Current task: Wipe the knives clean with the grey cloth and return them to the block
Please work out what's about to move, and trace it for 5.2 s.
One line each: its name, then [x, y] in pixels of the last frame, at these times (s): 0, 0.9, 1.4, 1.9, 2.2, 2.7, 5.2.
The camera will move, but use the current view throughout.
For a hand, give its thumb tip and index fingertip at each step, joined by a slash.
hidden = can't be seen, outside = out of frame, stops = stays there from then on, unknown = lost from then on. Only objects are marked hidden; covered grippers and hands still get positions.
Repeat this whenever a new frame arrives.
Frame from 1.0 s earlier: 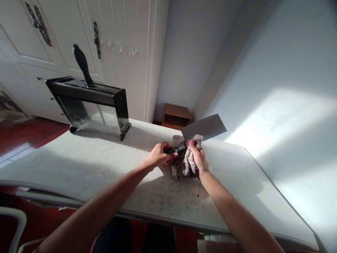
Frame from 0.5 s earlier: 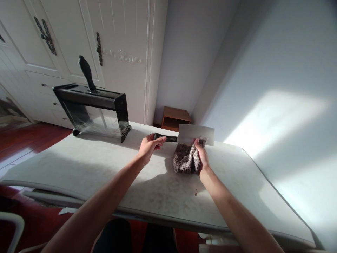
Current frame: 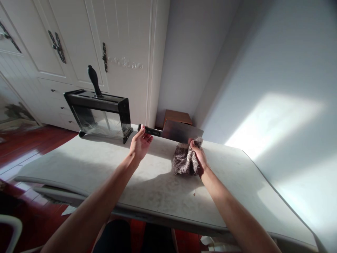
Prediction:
black-handled cleaver: [173, 131] [166, 133] [118, 104] [63, 26] [80, 46] [89, 63] [111, 108]
fluffy grey cloth: [187, 159] [184, 168] [182, 167] [180, 162] [179, 160] hidden hidden
left hand: [145, 126]/[145, 129] [144, 119]/[145, 108] [99, 26]/[102, 47] outside outside outside [119, 84]/[109, 81]
right hand: [191, 141]/[189, 140] [184, 148]/[178, 150] [181, 154]/[179, 153] stops

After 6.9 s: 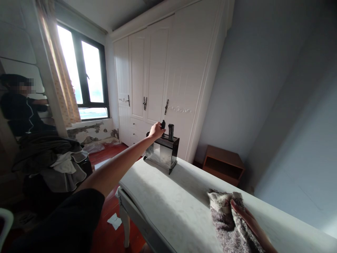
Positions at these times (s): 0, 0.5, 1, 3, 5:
black-handled sharpening steel: [163, 135] [162, 130] hidden [239, 198] [241, 206]
fluffy grey cloth: [230, 221] [230, 223] [230, 223] [243, 214] [247, 217]
left hand: [165, 131]/[163, 128] [165, 123]/[163, 122] unknown
right hand: [231, 204]/[227, 199] [230, 207]/[228, 201] [230, 207]/[227, 199] [260, 198]/[241, 192] [259, 197]/[249, 198]

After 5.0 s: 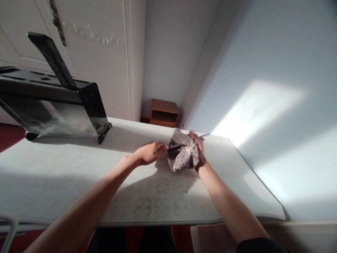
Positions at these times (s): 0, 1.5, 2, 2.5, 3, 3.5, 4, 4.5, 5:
black-handled sharpening steel: [179, 145] [171, 140] [170, 136] [181, 139] [180, 138] [180, 138] [179, 138] [182, 137] [184, 139]
fluffy grey cloth: [183, 151] [192, 148] [195, 145] [180, 150] [179, 152] stops
left hand: [169, 149]/[161, 155] [153, 142]/[151, 140] [158, 143]/[155, 145] [168, 145]/[162, 153] [168, 145]/[163, 153] [164, 146]/[160, 145] [163, 146]/[159, 144] [161, 143]/[162, 141] [163, 144]/[163, 142]
right hand: [191, 132]/[184, 136] [200, 130]/[200, 132] [210, 132]/[200, 131] [191, 133]/[181, 136] [186, 135]/[184, 138] [183, 135]/[179, 139] [183, 136]/[177, 138] [185, 133]/[177, 138] [184, 134]/[172, 136]

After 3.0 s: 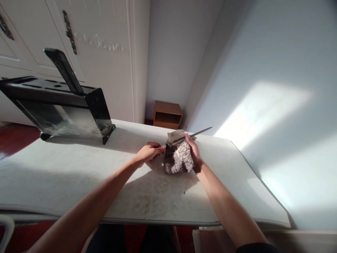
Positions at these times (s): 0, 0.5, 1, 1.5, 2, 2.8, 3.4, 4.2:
black-handled sharpening steel: [180, 140] [180, 139] [179, 140] [181, 139] [184, 141] [188, 143] stops
left hand: [168, 147]/[163, 154] [164, 147]/[160, 147] [163, 148]/[159, 145] [161, 144]/[162, 143] [163, 145]/[164, 143] [164, 146]/[165, 145] [164, 145]/[163, 143] [168, 151]/[165, 148]
right hand: [185, 137]/[183, 140] [182, 137]/[178, 140] [182, 138]/[177, 140] [184, 135]/[177, 140] [184, 136]/[172, 138] [181, 138]/[168, 141] [181, 138]/[171, 141] [181, 137]/[168, 140]

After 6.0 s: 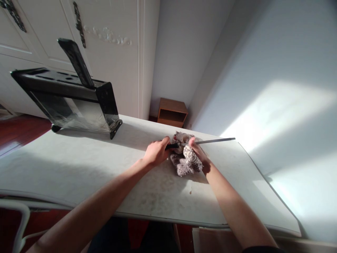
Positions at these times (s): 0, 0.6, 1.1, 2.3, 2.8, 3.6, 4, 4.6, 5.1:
black-handled sharpening steel: [196, 143] [197, 139] [196, 140] [189, 139] [191, 142] [181, 138] [177, 136] [174, 133] [174, 134]
fluffy grey cloth: hidden hidden hidden [187, 154] [188, 155] [189, 151] [192, 149] [198, 145] [197, 144]
left hand: [173, 149]/[169, 146] [172, 145]/[170, 150] [171, 147]/[170, 146] [171, 146]/[170, 143] [175, 146]/[170, 151] [163, 138]/[162, 137] [160, 137]/[159, 135] [157, 136]/[156, 133] [158, 137]/[156, 135]

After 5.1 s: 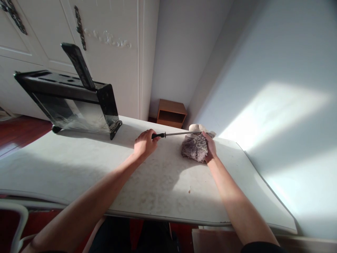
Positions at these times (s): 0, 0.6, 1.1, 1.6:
black-handled sharpening steel: [173, 134] [175, 135] [174, 133] [168, 128]
left hand: [158, 137]/[156, 136] [161, 136]/[156, 138] [156, 131]/[154, 130] [147, 122]/[149, 119]
right hand: [202, 132]/[200, 134] [208, 130]/[201, 132] [205, 131]/[199, 134] [193, 135]/[194, 136]

